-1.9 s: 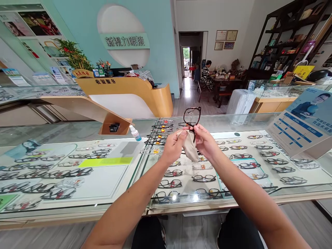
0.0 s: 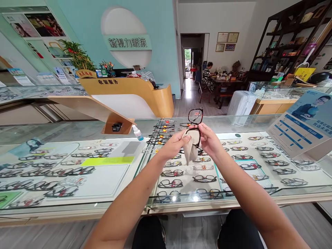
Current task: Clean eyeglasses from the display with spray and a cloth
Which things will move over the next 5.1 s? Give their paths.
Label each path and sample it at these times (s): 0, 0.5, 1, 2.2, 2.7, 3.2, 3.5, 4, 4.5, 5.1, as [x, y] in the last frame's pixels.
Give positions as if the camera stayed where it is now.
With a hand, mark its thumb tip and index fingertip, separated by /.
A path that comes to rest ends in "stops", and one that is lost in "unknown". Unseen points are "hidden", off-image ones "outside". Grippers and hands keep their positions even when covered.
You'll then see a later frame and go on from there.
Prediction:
dark-framed eyeglasses: [194, 127] [191, 127] [201, 121] [189, 138] [190, 135] [190, 136] [188, 138] [190, 137] [188, 139] [192, 137]
beige cleaning cloth: [190, 146] [187, 146] [187, 142] [177, 138] [182, 133] [182, 133] [181, 138] [182, 134] [180, 137] [183, 134]
left hand: [193, 136]/[196, 134] [192, 132]/[190, 130] [182, 125]/[183, 134] [181, 123]/[178, 128] [184, 126]/[182, 128] [190, 133]/[185, 127] [184, 126]/[182, 131] [189, 135]/[185, 128] [192, 133]/[183, 131] [186, 130]/[186, 129]
right hand: [197, 125]/[197, 129] [194, 129]/[194, 133] [204, 121]/[204, 125] [186, 137]/[190, 142] [190, 133]/[192, 137] [190, 134]/[191, 138] [187, 137]/[188, 142] [191, 134]/[191, 139] [188, 138]/[186, 143] [191, 134]/[194, 140]

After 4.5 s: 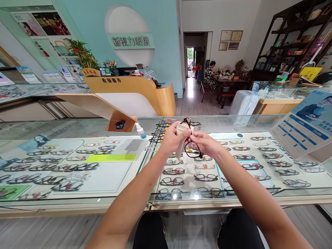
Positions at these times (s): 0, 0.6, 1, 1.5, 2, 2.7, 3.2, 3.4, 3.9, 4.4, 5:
dark-framed eyeglasses: [190, 138] [194, 136] [190, 136] [190, 135] [192, 128] [186, 137] [204, 105] [206, 100] [210, 104] [207, 107] [192, 76]
beige cleaning cloth: [182, 136] [185, 132] [183, 131] [183, 136] [180, 131] [169, 133] [174, 99] [173, 99] [171, 102] [169, 104] [145, 93]
left hand: [194, 132]/[185, 130] [188, 128]/[188, 127] [192, 131]/[187, 128] [180, 119]/[184, 125] [172, 116]/[181, 112] [158, 115]/[164, 118] [201, 119]/[187, 80] [201, 118]/[185, 66] [198, 117]/[192, 76] [197, 117]/[191, 85] [182, 97]/[154, 63]
right hand: [190, 137]/[188, 142] [194, 133]/[196, 139] [191, 135]/[188, 140] [191, 132]/[189, 138] [191, 131]/[194, 134] [185, 141]/[188, 143] [205, 102]/[207, 110] [206, 96]/[209, 107] [211, 101]/[213, 112] [207, 105]/[209, 117] [208, 98]/[224, 61]

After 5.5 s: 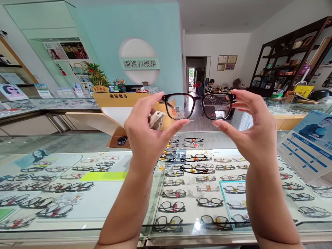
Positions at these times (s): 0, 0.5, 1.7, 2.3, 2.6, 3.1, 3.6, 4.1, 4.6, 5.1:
left hand: [190, 124]/[168, 93] [185, 120]/[168, 95] [183, 115]/[170, 94] stops
right hand: [214, 121]/[229, 93] [216, 121]/[226, 93] [220, 117]/[229, 90] [219, 116]/[227, 90] [216, 117]/[223, 95] [214, 118]/[217, 98] [214, 119]/[215, 100] [214, 118]/[216, 99] [219, 116]/[228, 90] [220, 116]/[232, 87]

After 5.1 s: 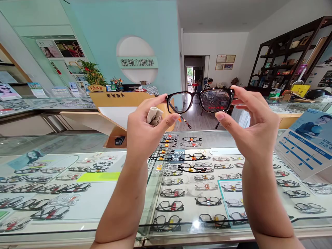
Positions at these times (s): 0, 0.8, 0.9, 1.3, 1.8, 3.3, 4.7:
dark-framed eyeglasses: [197, 100] [195, 103] [195, 103] [196, 101] [197, 100] [191, 101] [194, 105]
beige cleaning cloth: [154, 116] [154, 118] [155, 119] [155, 117] [160, 116] [158, 120] [162, 122]
left hand: [180, 113]/[168, 97] [182, 114]/[166, 97] [184, 115]/[166, 95] [182, 113]/[167, 93] [184, 113]/[171, 98] [180, 112]/[152, 88] [192, 126]/[159, 95]
right hand: [217, 115]/[228, 85] [215, 114]/[217, 96] [215, 114]/[216, 97] [215, 115]/[219, 94] [214, 114]/[227, 87] [224, 106]/[221, 89] [230, 101]/[223, 96]

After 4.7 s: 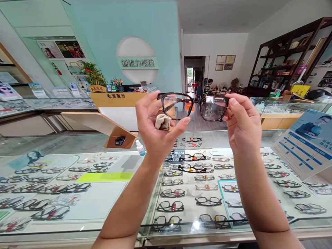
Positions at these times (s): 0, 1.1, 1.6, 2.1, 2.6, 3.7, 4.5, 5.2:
dark-framed eyeglasses: [195, 106] [194, 100] [197, 108] [193, 110] [187, 148] [192, 151] stops
beige cleaning cloth: [163, 122] [173, 140] [177, 145] [157, 115] [164, 126] [168, 128] [179, 134] [182, 168]
left hand: [193, 126]/[160, 96] [173, 100]/[182, 108] [185, 104]/[193, 118] [178, 111]/[165, 115] [180, 126]/[167, 126] [179, 128]/[168, 133] [190, 135]/[178, 141] [193, 141]/[190, 148]
right hand: [230, 101]/[223, 97] [200, 123]/[199, 111] [196, 122]/[193, 122] [195, 119]/[195, 120] [191, 150]/[191, 150] [192, 142]/[194, 144] [192, 142]/[193, 146] [200, 143]/[192, 138]

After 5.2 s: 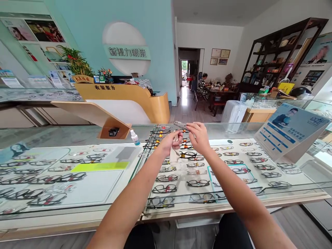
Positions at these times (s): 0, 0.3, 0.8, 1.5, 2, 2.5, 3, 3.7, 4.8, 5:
beige cleaning cloth: [174, 154] [169, 156] [170, 147] [166, 153] [157, 144] [162, 143] [167, 151] [175, 164] [182, 154] [182, 154]
clear-framed eyeglasses: [181, 127] [175, 131] [181, 130] [186, 136] [193, 145] [194, 130] [195, 127] [212, 119] [209, 121] [209, 121]
left hand: [183, 131]/[181, 137] [181, 133]/[180, 138] [186, 137]/[180, 138] [182, 135]/[177, 137] [170, 132]/[164, 134] [164, 126]/[163, 124] [190, 142]/[191, 137] [188, 153]/[190, 145] [154, 129]/[140, 122] [143, 130]/[126, 131]
right hand: [189, 132]/[183, 128] [185, 140]/[178, 132] [186, 133]/[184, 135] [187, 135]/[186, 136] [191, 140]/[193, 142] [197, 131]/[198, 134] [197, 128]/[197, 130] [213, 118]/[213, 120] stops

